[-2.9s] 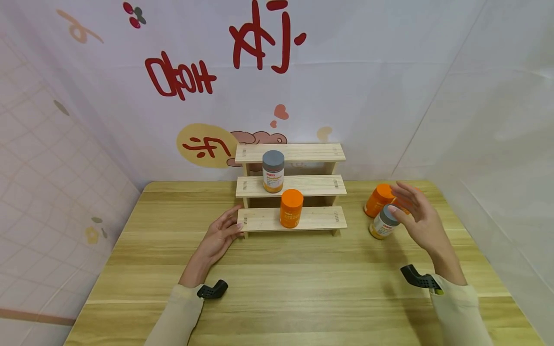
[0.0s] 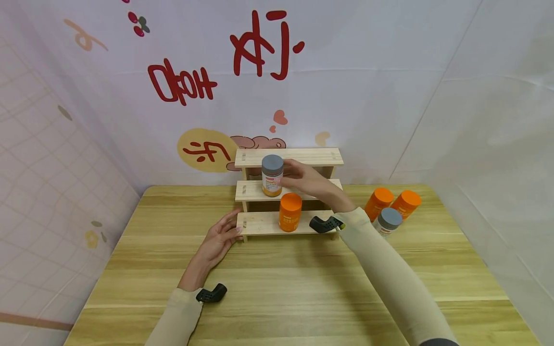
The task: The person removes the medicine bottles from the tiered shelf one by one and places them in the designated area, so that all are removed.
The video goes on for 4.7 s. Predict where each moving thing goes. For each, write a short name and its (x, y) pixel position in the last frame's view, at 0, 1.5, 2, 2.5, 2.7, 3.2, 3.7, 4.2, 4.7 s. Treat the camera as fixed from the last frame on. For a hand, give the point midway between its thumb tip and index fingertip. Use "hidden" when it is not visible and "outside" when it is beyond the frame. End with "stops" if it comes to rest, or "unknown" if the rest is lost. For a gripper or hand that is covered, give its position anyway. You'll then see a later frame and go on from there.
white medicine bottle with gray cap: (272, 176) (285, 170) (303, 168) (322, 174) (328, 178) (354, 181) (389, 183) (417, 192) (428, 203)
right hand: (274, 170) (281, 166) (301, 164) (319, 169) (327, 171) (355, 175) (392, 179) (422, 190) (434, 201)

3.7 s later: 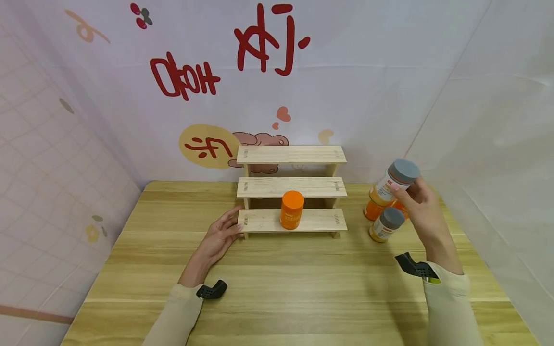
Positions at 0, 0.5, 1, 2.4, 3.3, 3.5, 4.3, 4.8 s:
white medicine bottle with gray cap: (394, 183) (422, 192) (432, 203) (420, 227) stops
right hand: (397, 178) (426, 189) (438, 201) (428, 228) (435, 217) (438, 212) (402, 199) (359, 199)

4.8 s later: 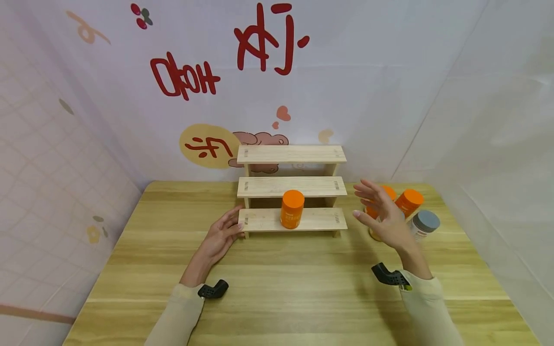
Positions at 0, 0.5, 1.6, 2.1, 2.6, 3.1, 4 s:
orange medicine bottle: (292, 210) (292, 210) (297, 208) (318, 208) (344, 214) (367, 223) (388, 247)
right hand: (360, 198) (324, 205) (293, 209) (316, 207) (343, 214) (367, 223) (389, 248)

